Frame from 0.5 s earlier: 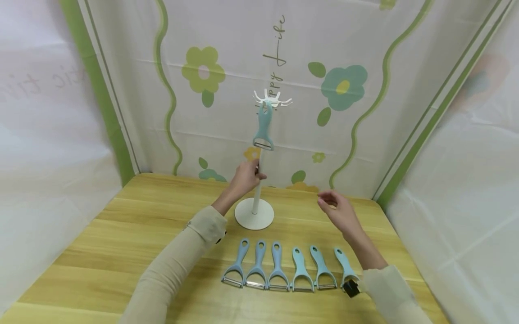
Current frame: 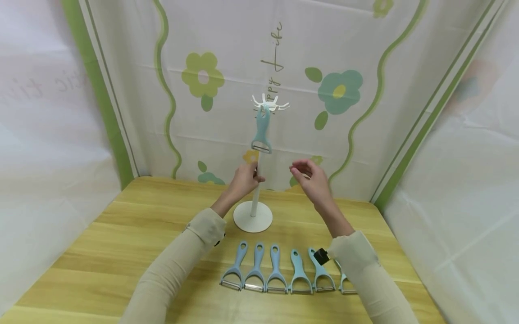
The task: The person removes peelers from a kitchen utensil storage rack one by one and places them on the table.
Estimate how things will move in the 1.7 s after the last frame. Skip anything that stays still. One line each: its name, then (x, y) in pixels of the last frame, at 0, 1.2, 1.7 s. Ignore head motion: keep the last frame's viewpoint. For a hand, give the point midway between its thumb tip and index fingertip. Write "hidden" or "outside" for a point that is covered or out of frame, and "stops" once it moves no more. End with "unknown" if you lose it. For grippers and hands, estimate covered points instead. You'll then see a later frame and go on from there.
right hand: (292, 167) (258, 136) (260, 132)

